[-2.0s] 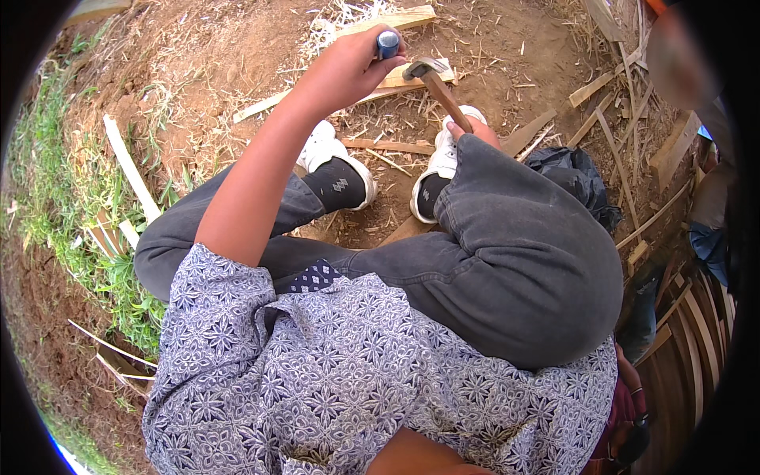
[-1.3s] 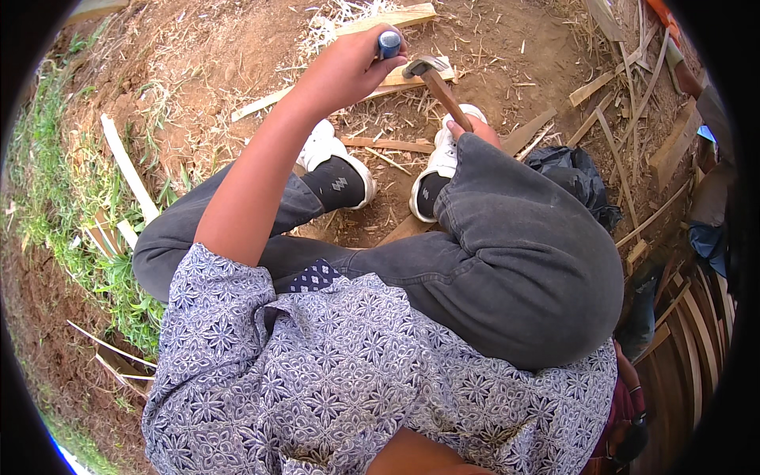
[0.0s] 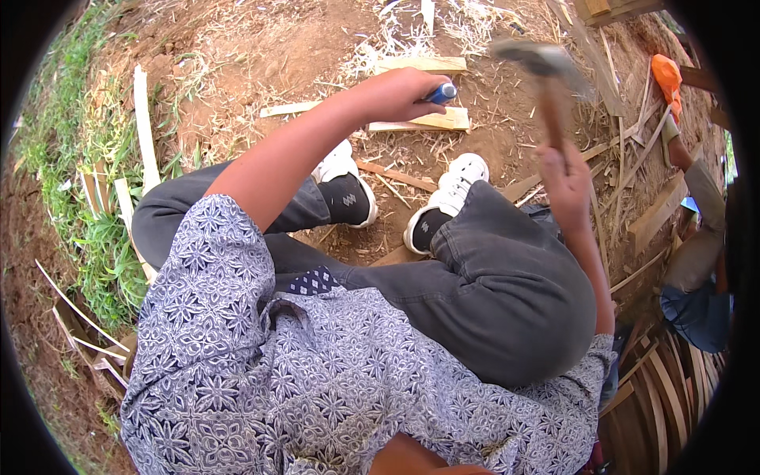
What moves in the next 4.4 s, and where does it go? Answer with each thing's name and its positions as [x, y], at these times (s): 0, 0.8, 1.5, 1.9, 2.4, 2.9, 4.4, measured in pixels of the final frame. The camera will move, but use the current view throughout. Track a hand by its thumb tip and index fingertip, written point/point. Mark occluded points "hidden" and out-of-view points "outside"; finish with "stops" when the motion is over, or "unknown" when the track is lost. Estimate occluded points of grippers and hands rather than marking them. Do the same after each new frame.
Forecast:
blue-handled chisel: [435, 96] [412, 85] [384, 73] [395, 79] [400, 80] [413, 82] [360, 83]
claw hammer with wooden handle: [553, 116] [477, 127] [456, 141] [455, 141] [455, 141] [528, 112] [452, 137]
left hand: [438, 112]/[439, 100] [422, 101]/[422, 91] [401, 80]/[397, 74] [406, 90]/[406, 82] [410, 92]/[410, 86] [422, 97]/[420, 87] [361, 80]/[362, 72]
right hand: [545, 149]/[537, 153] [480, 155]/[482, 171] [459, 164]/[458, 171] [458, 165]/[456, 171] [458, 164]/[456, 168] [523, 144]/[511, 151] [457, 162]/[458, 176]

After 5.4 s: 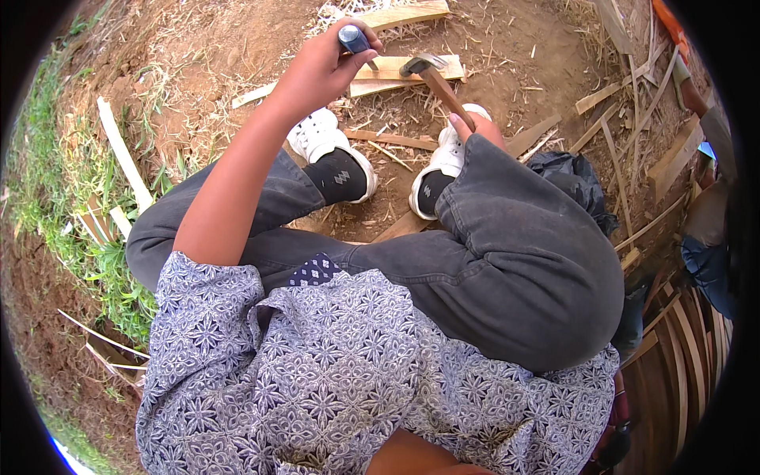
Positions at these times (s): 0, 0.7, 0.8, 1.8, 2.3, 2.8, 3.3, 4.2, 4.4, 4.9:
blue-handled chisel: [357, 44] [362, 42] [362, 42] [369, 43] [385, 42] [386, 44] [388, 37] [386, 46] [378, 47] [338, 41]
claw hammer with wooden handle: [445, 95] [446, 95] [446, 95] [446, 95] [452, 92] [457, 54] [570, 35] [484, 66] [464, 85] [487, 67]
left hand: [371, 54]/[372, 44] [374, 53]/[375, 42] [375, 53]/[375, 42] [383, 54]/[384, 43] [392, 55]/[392, 44] [401, 55]/[393, 38] [398, 53]/[393, 40] [401, 60]/[395, 47] [390, 60]/[389, 50] [353, 42]/[348, 35]
right hand: [453, 118]/[456, 125] [454, 117]/[457, 129] [454, 117]/[457, 129] [454, 117]/[456, 127] [464, 112]/[465, 125] [497, 83]/[503, 88] [530, 76]/[520, 77] [486, 89]/[489, 105] [474, 107]/[485, 116] [506, 95]/[508, 95]

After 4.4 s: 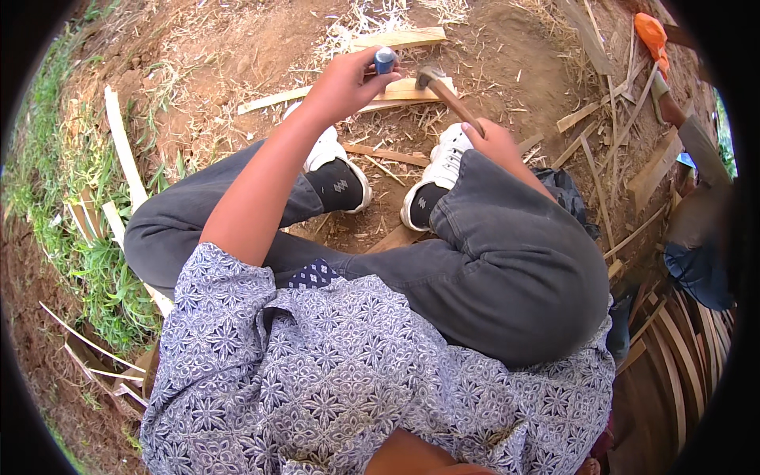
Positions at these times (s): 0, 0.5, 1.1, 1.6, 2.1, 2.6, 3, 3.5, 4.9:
blue-handled chisel: [384, 65] [349, 57] [374, 56] [356, 47] [367, 51] [365, 49] [372, 51] [372, 59] [374, 59]
claw hammer with wooden handle: [455, 106] [477, 89] [533, 113] [471, 102] [436, 120] [433, 116] stops
left hand: [393, 78]/[393, 69] [363, 59]/[358, 52] [393, 66]/[385, 57] [374, 54]/[371, 46] [383, 57]/[377, 49] [383, 55]/[377, 47] [387, 58]/[380, 51] [392, 64]/[380, 56] [393, 65]/[379, 58]
right hand: [464, 126]/[473, 135] [493, 114]/[495, 115] [534, 86]/[523, 80] [457, 84]/[454, 96] [426, 125]/[432, 134] [423, 126]/[428, 134] stops

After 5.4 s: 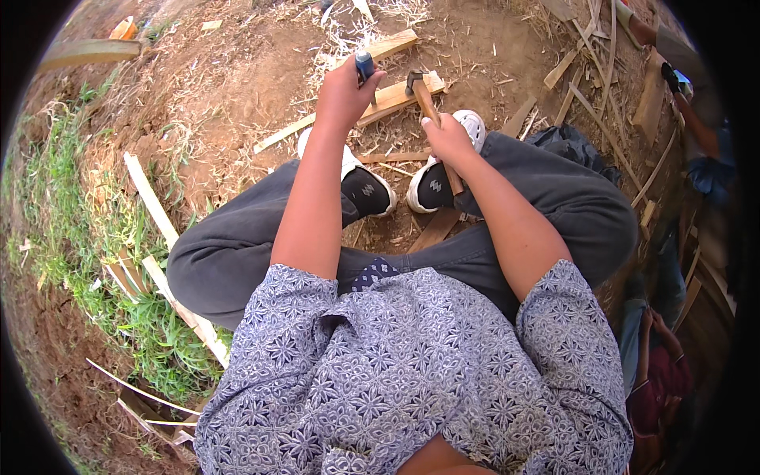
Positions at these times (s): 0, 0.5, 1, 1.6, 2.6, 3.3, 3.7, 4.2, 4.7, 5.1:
blue-handled chisel: [367, 71] [372, 71] [374, 71] [332, 84] [361, 76] [359, 76] [381, 74] [369, 75] stops
claw hammer with wooden handle: [429, 109] [415, 98] [433, 68] [417, 119] [422, 124] [421, 123] [421, 124] [422, 87] [462, 58] [403, 95]
left hand: [385, 74]/[370, 69] [389, 76]/[373, 71] [392, 73]/[373, 72] [341, 75]/[336, 76] [379, 77]/[366, 75] [377, 77]/[365, 75] [396, 82]/[381, 75] [386, 79]/[372, 73] [386, 78]/[371, 74] [388, 84]/[374, 81]
right hand: [423, 119]/[431, 128] [419, 118]/[419, 98] [411, 116]/[408, 96] [413, 133]/[418, 132] [415, 139]/[423, 139] [416, 139]/[423, 138] [416, 140]/[423, 138] [416, 104]/[412, 105] [427, 102]/[422, 104] [402, 125]/[411, 127]

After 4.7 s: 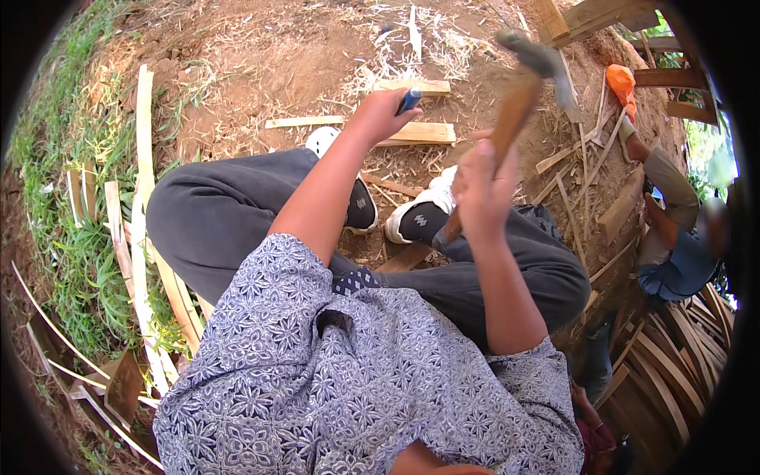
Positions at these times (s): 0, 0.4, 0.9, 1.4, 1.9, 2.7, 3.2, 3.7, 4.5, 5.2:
blue-handled chisel: [406, 104] [408, 106] [380, 96] [373, 91] [392, 99] [392, 98] [391, 97] [393, 99] [400, 101] [383, 98]
claw hammer with wooden handle: [507, 123] [441, 132] [433, 149] [435, 162] [431, 160] [431, 159] [430, 158] [430, 158] [472, 114] [427, 148]
left hand: [422, 113]/[409, 104] [420, 119]/[409, 111] [396, 99]/[386, 96] [384, 89]/[377, 90] [405, 105]/[393, 102] [408, 105]/[390, 103] [404, 105]/[392, 102] [406, 108]/[394, 103] [413, 110]/[399, 103] [400, 102]/[390, 99]
right hand: [467, 144]/[459, 144] [431, 155]/[433, 161] [427, 158]/[428, 170] [424, 169]/[427, 180] [423, 168]/[427, 180] [422, 167]/[427, 180] [422, 167]/[426, 180] [422, 166]/[426, 179] [445, 138]/[436, 140] [422, 153]/[419, 168]

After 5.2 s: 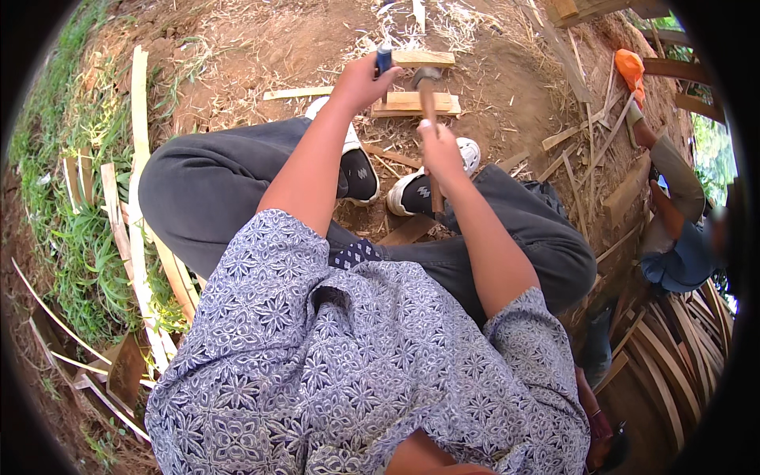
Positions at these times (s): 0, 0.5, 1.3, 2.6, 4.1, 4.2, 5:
blue-handled chisel: [384, 67] [367, 58] [392, 64] [393, 67] [349, 70] [343, 69] [456, 95]
claw hammer with wooden handle: [429, 118] [422, 131] [421, 131] [440, 99] [479, 99] [479, 101] [484, 107]
left hand: [401, 71]/[390, 68] [383, 57]/[376, 55] [407, 73]/[392, 65] [408, 74]/[393, 69] [361, 61]/[357, 64] [351, 60]/[349, 64] [476, 108]/[479, 88]
right hand: [424, 123]/[420, 138] [417, 138]/[419, 151] [416, 137]/[418, 151] [439, 107]/[426, 111] [477, 98]/[459, 107] [478, 98]/[460, 106] [477, 90]/[465, 97]

